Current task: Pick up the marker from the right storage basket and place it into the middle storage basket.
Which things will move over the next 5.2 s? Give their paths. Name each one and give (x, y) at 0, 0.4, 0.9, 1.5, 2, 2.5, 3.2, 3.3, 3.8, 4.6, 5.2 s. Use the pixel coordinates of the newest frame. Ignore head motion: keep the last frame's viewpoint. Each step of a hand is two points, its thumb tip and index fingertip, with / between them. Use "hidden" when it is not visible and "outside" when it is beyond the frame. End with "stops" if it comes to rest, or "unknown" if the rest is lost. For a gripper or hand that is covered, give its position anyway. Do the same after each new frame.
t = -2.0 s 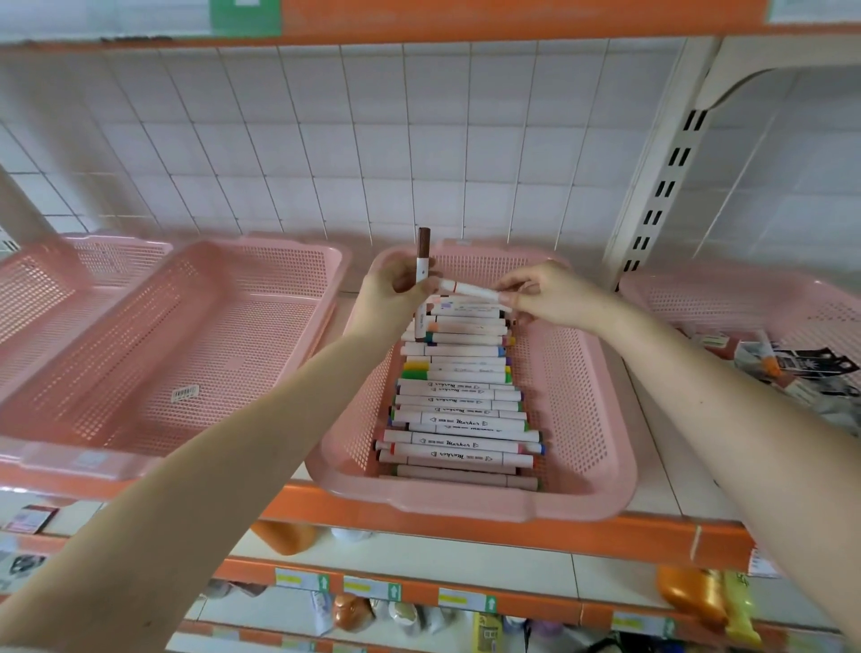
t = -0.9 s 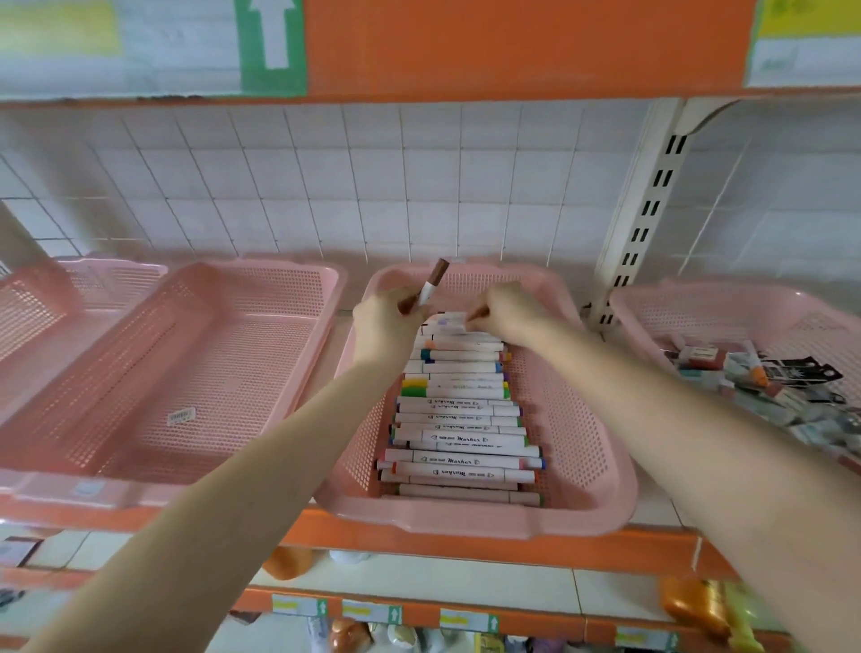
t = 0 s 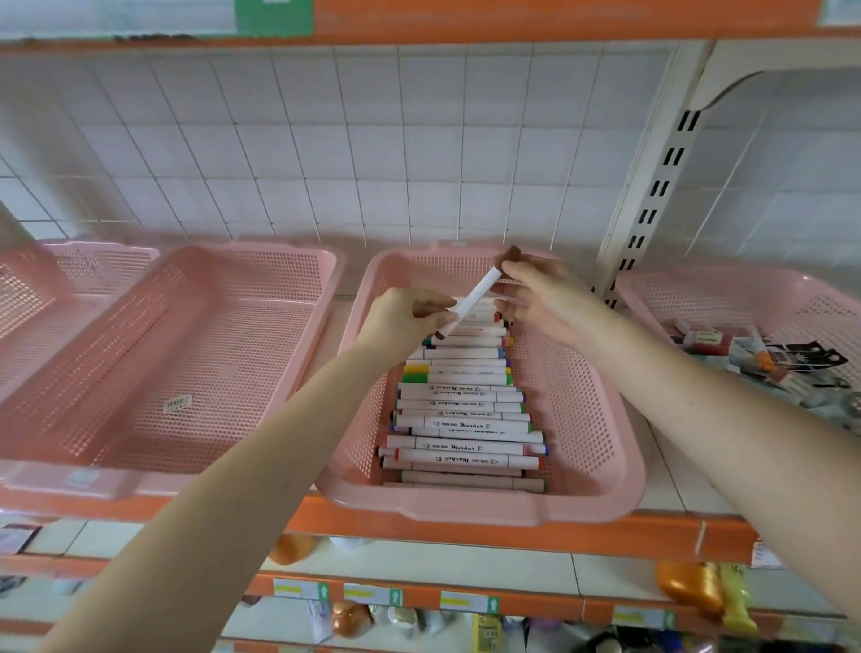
white marker with brown cap: (475, 295) (474, 290) (482, 284) (472, 319) (461, 306) (454, 318) (448, 321) stops
white marker with orange cap: (760, 350) (760, 350) (760, 350) (760, 350) (760, 350) (760, 350) (760, 350) (760, 350) (760, 350) (758, 347) (765, 326)
left hand: (452, 314)/(452, 297) (456, 323)/(454, 309) (458, 317)/(459, 316) (427, 287)/(422, 260) (417, 298)/(430, 297) (410, 305)/(413, 312) (543, 268)/(541, 262) (599, 274)/(598, 270) (753, 352)/(774, 343) (753, 360)/(763, 364) (768, 329)/(775, 320)
right hand: (497, 266)/(489, 265) (488, 280)/(476, 268) (484, 290)/(474, 267) (470, 314)/(458, 308) (489, 289)/(483, 284) (506, 316)/(490, 304) (642, 251)/(624, 241) (713, 273)/(699, 262) outside (783, 404)/(759, 395) (731, 434)/(769, 455)

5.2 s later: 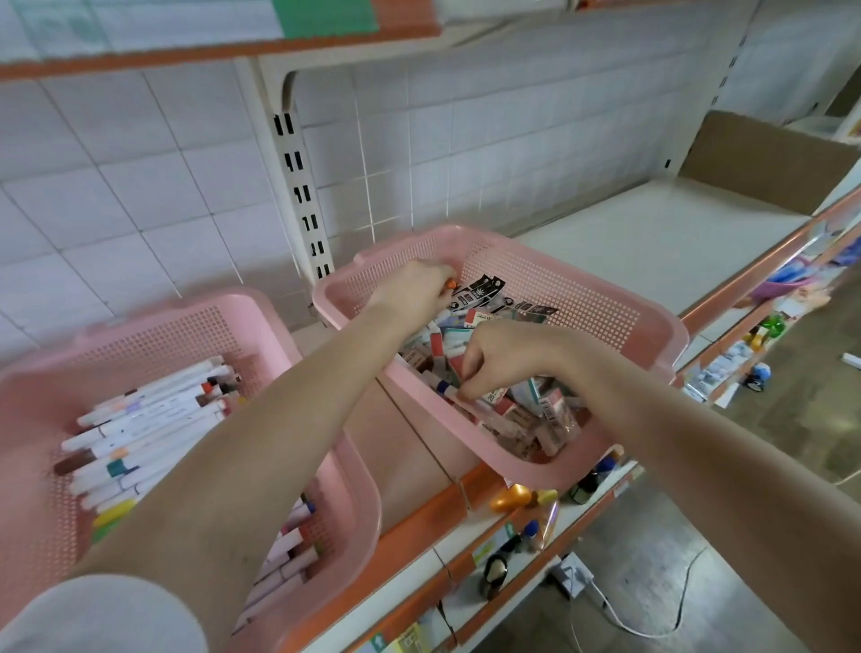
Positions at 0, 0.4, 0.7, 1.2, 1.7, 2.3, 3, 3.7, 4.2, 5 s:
white marker with orange cap: (448, 284) (439, 268) (361, 206) (13, 357) outside (38, 418) (102, 381) (117, 397) stops
white marker with blue band: (459, 400) (460, 355) (415, 299) (185, 383) (123, 400) (130, 404) stops
left hand: (449, 287)/(453, 276) (429, 264)/(437, 269) (351, 206)/(358, 194) outside outside outside (5, 393)/(38, 389) (73, 388)/(88, 371) (331, 305)/(342, 289) (385, 351)/(395, 339)
right hand: (452, 395)/(482, 395) (454, 365)/(457, 370) (433, 310)/(425, 302) (223, 356)/(213, 354) (163, 376)/(169, 396) (109, 392)/(108, 391) (196, 357)/(177, 341) (208, 337)/(200, 345) (403, 315)/(396, 310) (424, 358)/(417, 348)

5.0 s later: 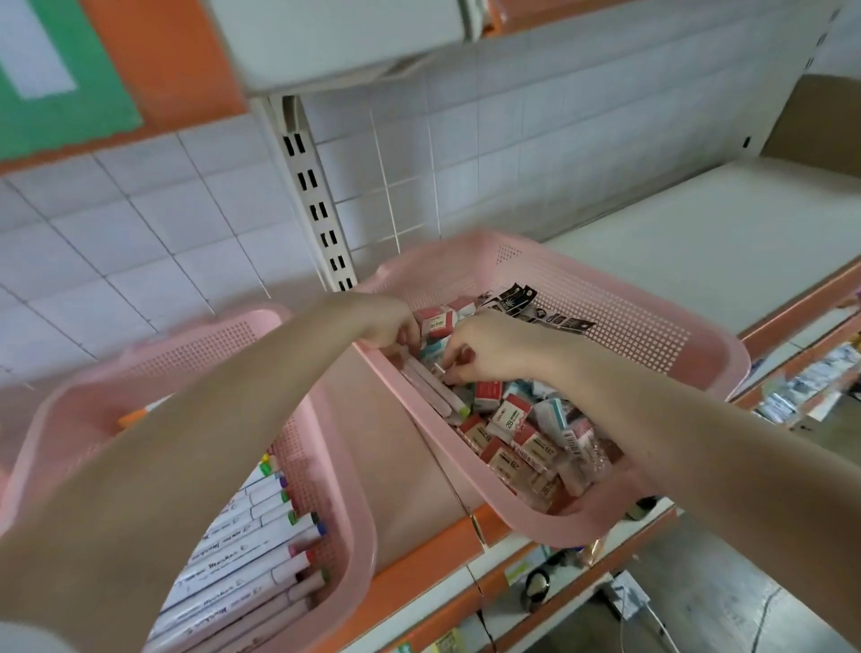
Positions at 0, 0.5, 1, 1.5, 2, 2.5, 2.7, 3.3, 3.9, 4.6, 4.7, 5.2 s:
white marker with lime green tip: (436, 385) (413, 319) (391, 299) (269, 296) (36, 402) (19, 421) outside (57, 416) (145, 428) (175, 425) (181, 425) (183, 438)
white marker with pink tip: (425, 392) (407, 368) (387, 341) (365, 311) (232, 379) (179, 394) (168, 412) (145, 430) stops
left hand: (406, 367)/(419, 352) (371, 299)/(381, 289) (338, 308)/(349, 295) (222, 323)/(220, 311) outside outside outside (19, 470)/(18, 441) (91, 468)/(96, 438) (103, 437)/(122, 433) (113, 437)/(129, 433) (128, 443)/(132, 439)
right hand: (443, 377)/(438, 364) (450, 330)/(444, 330) (429, 398)/(415, 378) (399, 337)/(389, 339) (255, 384)/(245, 369) (215, 377)/(207, 369) (192, 388)/(196, 375) (87, 379)/(80, 389) (184, 414)/(179, 407) (208, 404)/(206, 395) (220, 409)/(215, 398) (217, 425)/(215, 409)

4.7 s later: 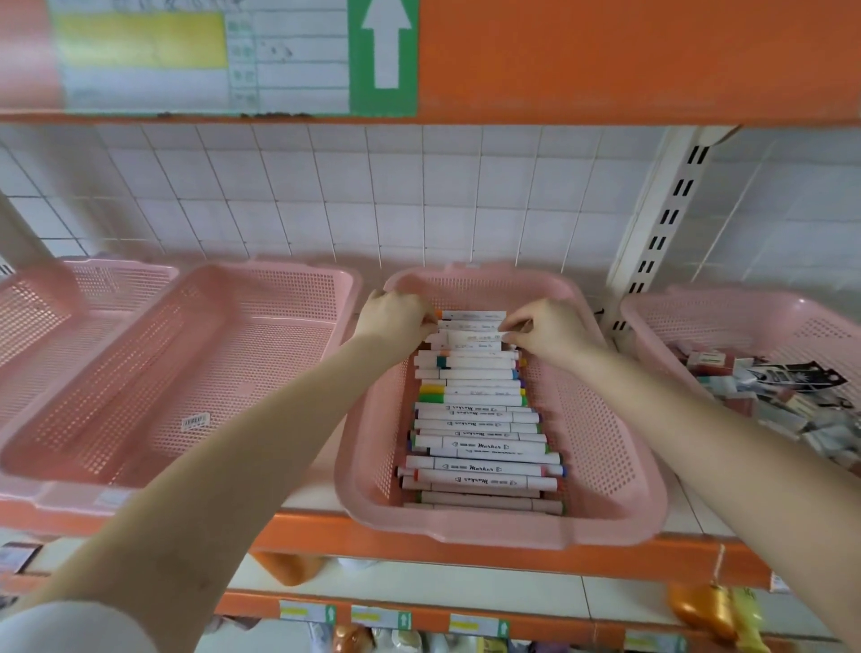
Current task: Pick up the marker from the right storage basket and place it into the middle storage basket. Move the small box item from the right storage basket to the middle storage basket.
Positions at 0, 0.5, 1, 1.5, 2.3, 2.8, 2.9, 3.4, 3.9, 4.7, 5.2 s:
small eraser in red sleeve: hidden hidden hidden hidden hidden hidden hidden (776, 411) (776, 428) (753, 344) (342, 321)
small eraser in red sleeve: hidden hidden hidden hidden hidden hidden hidden outside outside (850, 366) (451, 310)
left hand: (434, 319)/(436, 322) (438, 328)/(435, 327) (436, 330)/(439, 331) (481, 301)/(487, 289) (823, 433)/(836, 421) (785, 418)/(798, 421) (781, 418)/(795, 422) (786, 418)/(797, 423) (794, 452)/(796, 441) (743, 337)/(766, 317) (324, 322)/(338, 307)
right hand: (505, 337)/(500, 328) (497, 348)/(495, 336) (496, 348)/(494, 344) (542, 307)/(539, 300) outside outside outside outside outside/(856, 427) (848, 393)/(821, 355) (443, 335)/(429, 315)

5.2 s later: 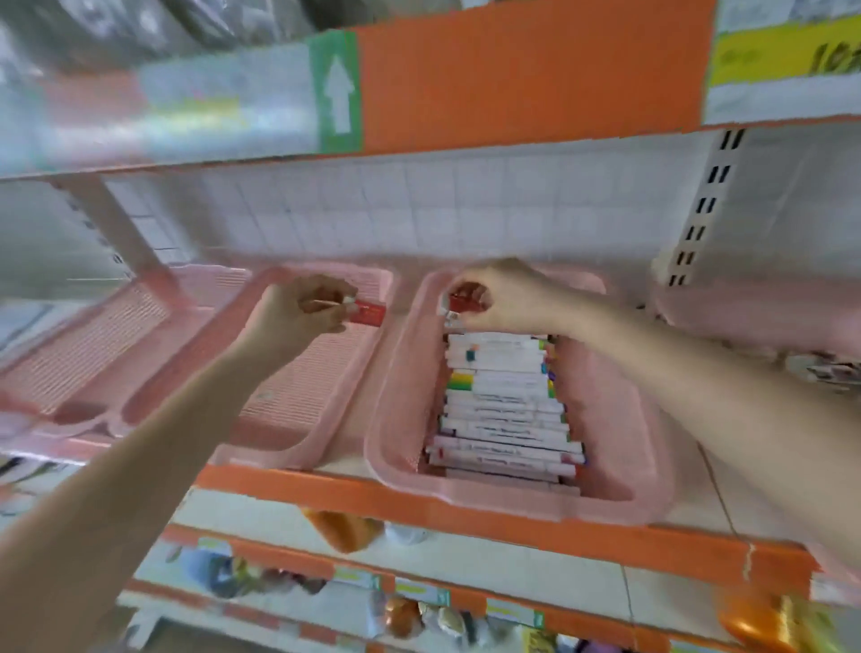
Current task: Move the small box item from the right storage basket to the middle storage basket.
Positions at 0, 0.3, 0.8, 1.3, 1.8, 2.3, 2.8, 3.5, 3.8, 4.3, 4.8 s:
small eraser in red sleeve: (363, 312) (207, 356) (170, 354) (269, 368) (271, 375) (289, 379) (273, 376) (262, 331) (267, 333) (281, 340) (281, 323)
small eraser in red sleeve: (461, 303) (300, 327) (259, 350) (313, 364) (300, 373) (327, 351) (299, 317) (283, 315) (275, 315) (261, 313) (261, 313)
left hand: (349, 314)/(358, 300) (200, 357)/(196, 342) (164, 350)/(168, 339) (267, 365)/(274, 359) (269, 385)/(288, 367) (279, 386)/(299, 368) (266, 381)/(284, 364) (263, 336)/(265, 321) (267, 340)/(268, 325) (258, 352)/(267, 335) (253, 359)/(269, 355)
right hand: (453, 325)/(441, 307) (300, 349)/(285, 334) (255, 365)/(253, 346) (310, 374)/(307, 358) (293, 382)/(296, 366) (316, 360)/(327, 347) (296, 320)/(306, 314) (276, 326)/(282, 340) (276, 338)/(280, 333) (284, 352)/(289, 340) (284, 326)/(297, 323)

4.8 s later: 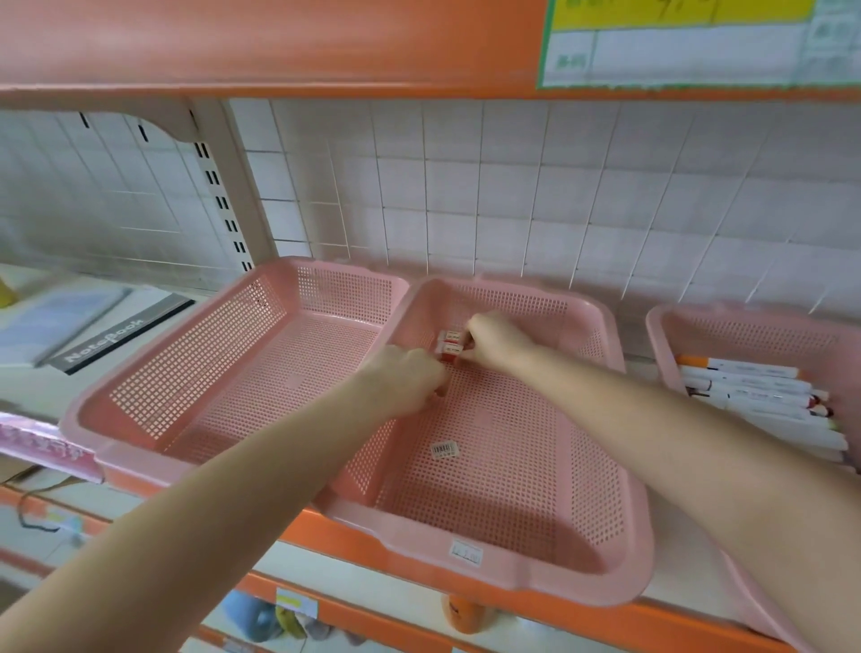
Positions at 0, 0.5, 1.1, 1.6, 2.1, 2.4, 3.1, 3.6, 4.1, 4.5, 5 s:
small eraser in red sleeve: hidden hidden hidden hidden hidden hidden outside outside (662, 333) (462, 411) (462, 413)
small eraser in teal sleeve: hidden hidden hidden hidden hidden hidden outside outside (762, 358) (540, 347) (532, 355)
left hand: (434, 394)/(447, 390) (443, 392)/(458, 380) outside outside outside outside outside outside (641, 355)/(651, 326) (444, 410)/(454, 406) (448, 406)/(457, 405)
right hand: (455, 353)/(465, 350) (471, 340)/(476, 327) outside outside outside outside outside outside (790, 391)/(772, 354) (549, 363)/(558, 351) (551, 350)/(551, 353)

